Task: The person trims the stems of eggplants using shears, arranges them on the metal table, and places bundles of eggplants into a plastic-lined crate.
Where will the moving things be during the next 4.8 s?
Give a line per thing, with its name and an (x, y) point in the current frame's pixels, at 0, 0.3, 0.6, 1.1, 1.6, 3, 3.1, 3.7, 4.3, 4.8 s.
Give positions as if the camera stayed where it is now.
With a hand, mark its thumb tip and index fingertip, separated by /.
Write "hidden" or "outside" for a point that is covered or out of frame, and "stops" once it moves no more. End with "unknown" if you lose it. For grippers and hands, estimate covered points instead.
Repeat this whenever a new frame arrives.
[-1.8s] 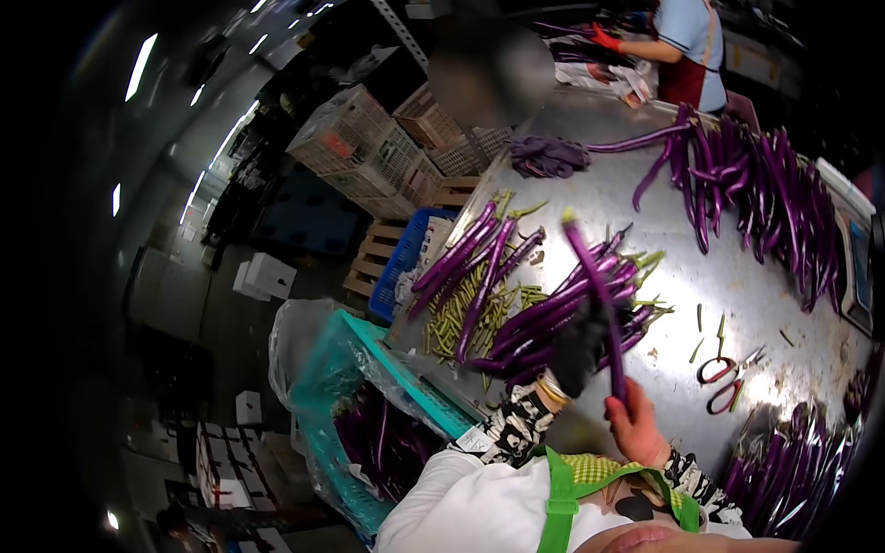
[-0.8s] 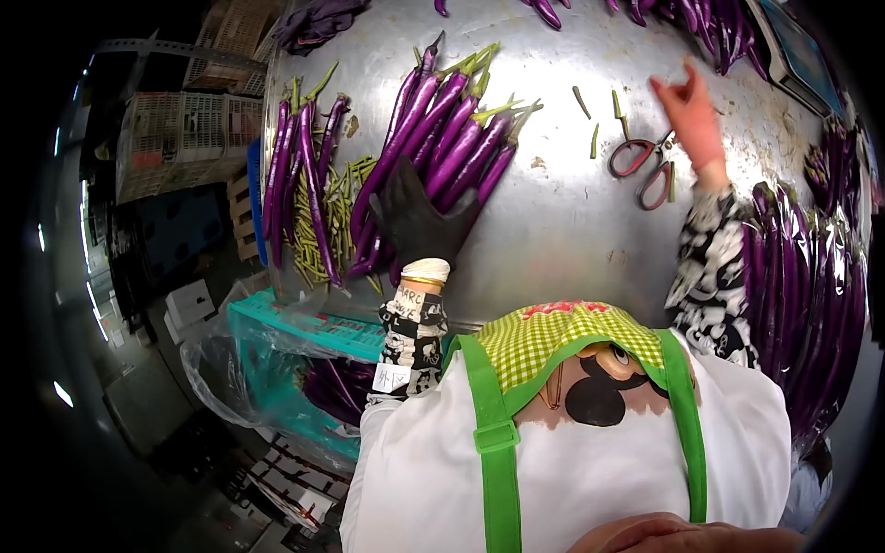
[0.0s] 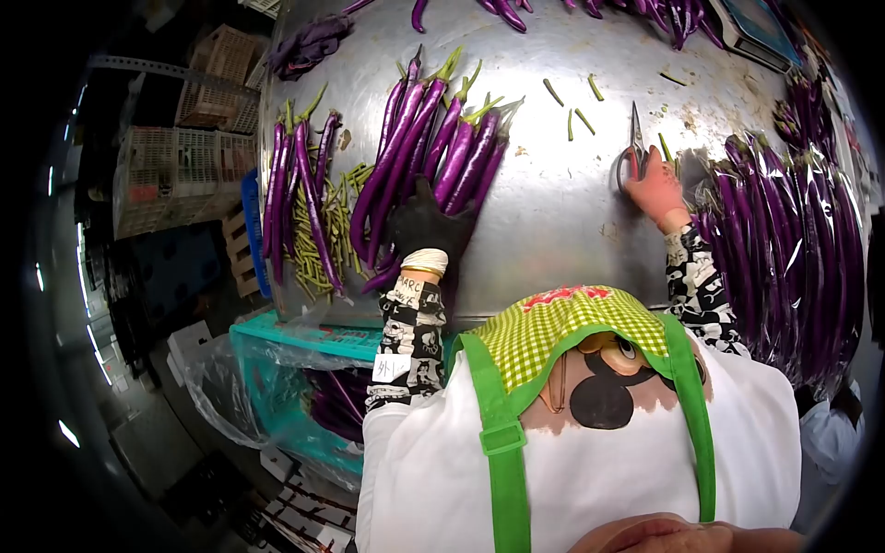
red-handled shears: (636, 152) (636, 187) (635, 204) (649, 210) (637, 246) (627, 210) (625, 211) (617, 201) (609, 190) (605, 166)
pair of purple eggplants: (456, 180) (457, 195) (491, 214) (516, 237) (498, 243) (525, 245) stops
long purple eggplant: (484, 187) (484, 187) (484, 187) (484, 187) (484, 187) (490, 188) (494, 187) (523, 202) (521, 211) (513, 209)
left hand: (467, 206)/(419, 177) (468, 214)/(433, 167) (475, 225)/(504, 219) (493, 240)/(512, 257) (494, 246)/(506, 260) (499, 202)/(481, 189) (502, 204)/(487, 195) (522, 220)/(518, 200) (530, 222)/(517, 195) (506, 198)/(488, 174)
right hand: (630, 176)/(647, 155) (632, 206)/(622, 187) (616, 227)/(614, 198) (620, 213)/(624, 201) (616, 255)/(621, 241) (611, 218)/(615, 223) (608, 216)/(613, 224) (597, 200)/(608, 216) (589, 194)/(606, 209) (596, 185)/(595, 183)

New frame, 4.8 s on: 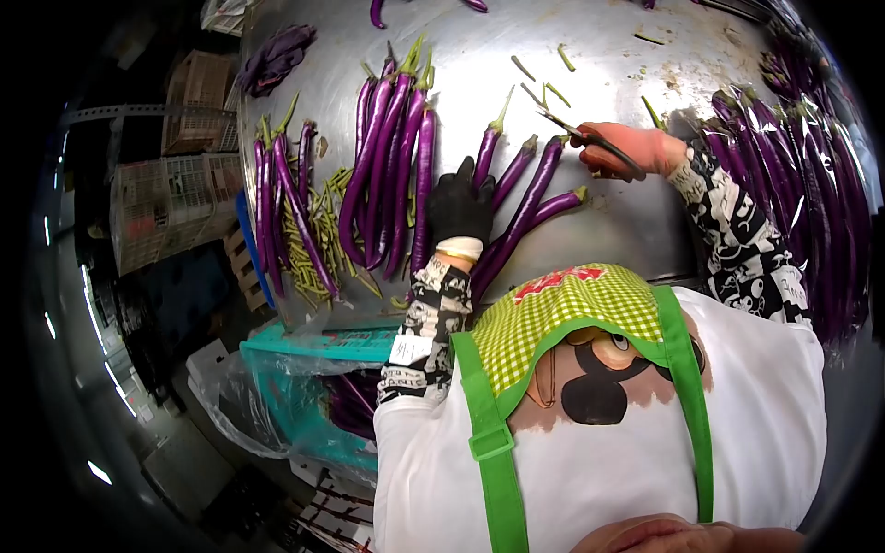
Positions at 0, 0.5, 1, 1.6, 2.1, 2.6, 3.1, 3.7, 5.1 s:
red-handled shears: (581, 137) (582, 144) (583, 147) (574, 128) (568, 126) (571, 133) (569, 119) (556, 118) (555, 116)
long purple eggplant: (478, 173) (469, 160) (460, 148) (474, 157) (477, 179) (476, 186) (463, 176) (463, 176) hidden
long purple eggplant: (423, 187) (423, 187) (423, 187) (423, 187) (423, 187) (423, 187) (408, 159) (439, 163) (457, 172)
left hand: (488, 183)/(466, 160) (472, 167)/(442, 151) (453, 171)/(440, 130) (480, 181)/(465, 154) (483, 191)/(473, 164) (481, 181)/(462, 162) (436, 171)/(413, 160) (464, 180)/(447, 169) (408, 151)/(394, 122)
right hand: (578, 158)/(577, 156) (580, 155)/(584, 155) (575, 155)/(575, 145) (572, 153)/(565, 147) (571, 145)/(559, 143) (575, 146)/(571, 155) (566, 132)/(565, 121) (545, 131)/(545, 112) (551, 132)/(551, 131)

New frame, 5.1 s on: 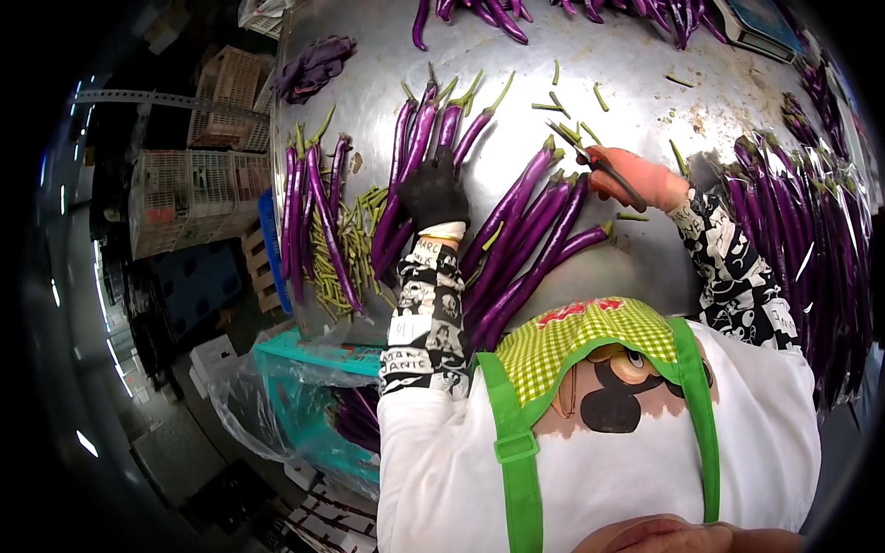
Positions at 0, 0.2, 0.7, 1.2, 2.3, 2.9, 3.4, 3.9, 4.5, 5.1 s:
red-handled shears: (595, 163) (597, 158) (598, 166) (594, 160) (610, 176) (601, 157) (604, 153) (610, 151) (595, 144) (609, 148)
long purple eggplant: (455, 159) (480, 163) (497, 201) (497, 201) hidden hidden hidden hidden hidden hidden
long purple eggplant: (413, 159) (413, 159) (413, 159) (441, 172) (501, 211) (520, 218) stops
long purple eggplant: (445, 135) (445, 135) (445, 135) (445, 135) (445, 135) (474, 178) (499, 208) (468, 173) stops
dark purple eggplant: hidden hidden hidden (416, 156) (416, 156) (416, 156) (416, 156) (433, 157) (460, 167) (499, 186)
left hand: (455, 177)/(445, 148) (472, 182)/(468, 155) (468, 170)/(424, 158) (451, 180)/(427, 178) (520, 208)/(498, 207) (484, 193)/(465, 165) (510, 208)/(494, 186) (443, 156)/(427, 159) (454, 182)/(444, 168) (482, 183)/(447, 171)
right hand: (591, 178)/(589, 175) (592, 179)/(581, 168) (594, 177)/(597, 171) (588, 178)/(581, 163) (612, 193)/(602, 184) (600, 177)/(586, 167) (599, 166)/(601, 168) (613, 165)/(612, 157) (596, 165)/(595, 155) (610, 161)/(609, 148)

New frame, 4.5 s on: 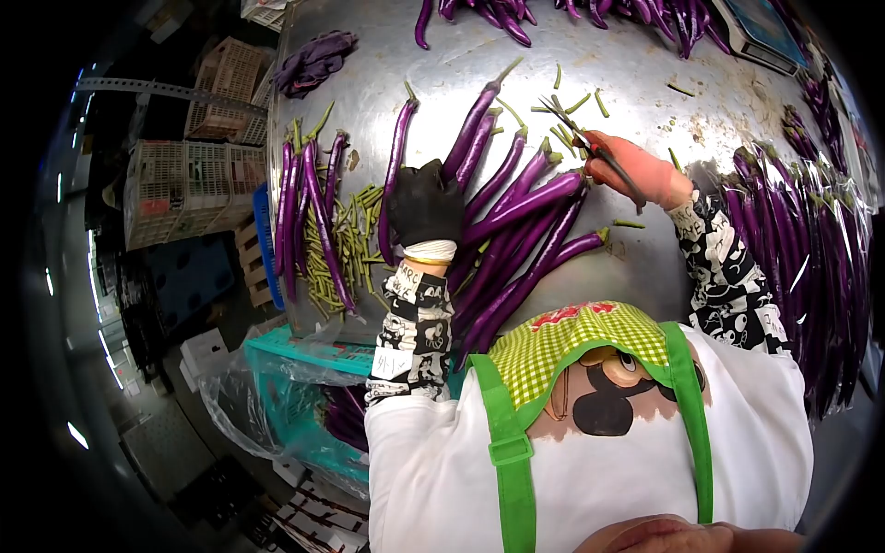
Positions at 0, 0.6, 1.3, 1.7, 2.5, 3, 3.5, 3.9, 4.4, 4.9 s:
red-handled shears: (588, 147) (601, 151) (583, 148) (584, 143) (659, 183) stops
dark purple eggplant: (452, 163) (489, 182) (489, 182) (489, 182) (489, 182) hidden hidden hidden hidden hidden
curved purple eggplant: (391, 173) (391, 173) (420, 164) (474, 168) (399, 175) hidden hidden hidden hidden hidden
bundle of purple eggplants: hidden hidden hidden hidden hidden (493, 230) (486, 229) (487, 214) (489, 212) (506, 216)
left hand: (447, 181)/(438, 166) (474, 181)/(440, 169) (413, 189)/(405, 163) (450, 202)/(443, 172) (402, 176)/(383, 171) (465, 197)/(453, 195) (483, 230)/(482, 222) (435, 207)/(445, 197) (446, 199)/(459, 197) (481, 192)/(495, 198)
right hand: (587, 167)/(587, 157) (602, 163)/(602, 150) (583, 173)/(568, 152) (582, 171)/(565, 149) (626, 241)/(634, 221) (535, 255)/(528, 252) (513, 244)/(494, 227) (527, 213)/(517, 189) (548, 221)/(527, 194) (535, 228)/(527, 194)

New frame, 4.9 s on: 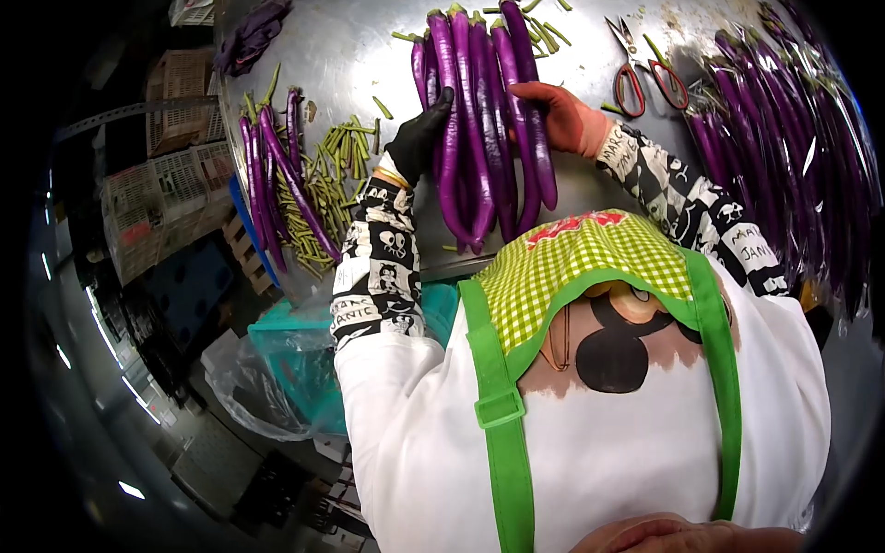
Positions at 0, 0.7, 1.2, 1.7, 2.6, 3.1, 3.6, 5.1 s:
bundle of purple eggplants: (481, 127) (490, 75) outside hidden hidden hidden hidden hidden
bunch of long-stemmed eggplants: hidden hidden hidden hidden hidden hidden (341, 453) (355, 362)
left hand: (446, 104)/(464, 109) (456, 85)/(469, 66) unknown
right hand: (514, 130)/(498, 96) (505, 107)/(487, 80) unknown

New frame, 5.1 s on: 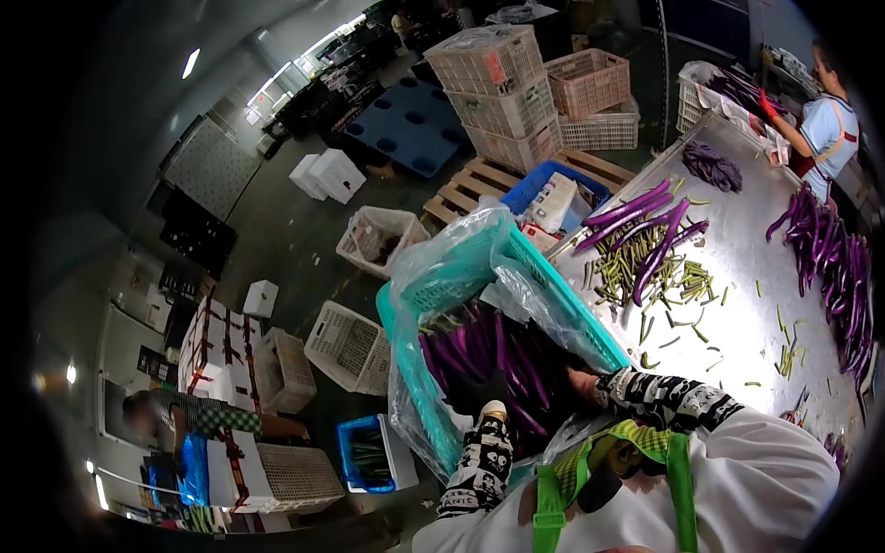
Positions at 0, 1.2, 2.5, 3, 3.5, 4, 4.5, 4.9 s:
bunch of long-stemmed eggplants: (495, 366) (493, 368) (492, 370) (492, 369) (490, 369) (490, 365) (484, 371) (480, 375)
left hand: (493, 356)/(462, 340) (506, 368)/(493, 347) (502, 371)/(502, 354) (501, 367)/(505, 358) (495, 367)/(504, 363) unknown
right hand: (555, 377)/(572, 374) (541, 381)/(544, 374) (528, 347)/(526, 367) (525, 365)/(513, 364) (526, 370)/(512, 357) (520, 368)/(510, 359) (492, 392)/(506, 380) (502, 413)/(512, 369)

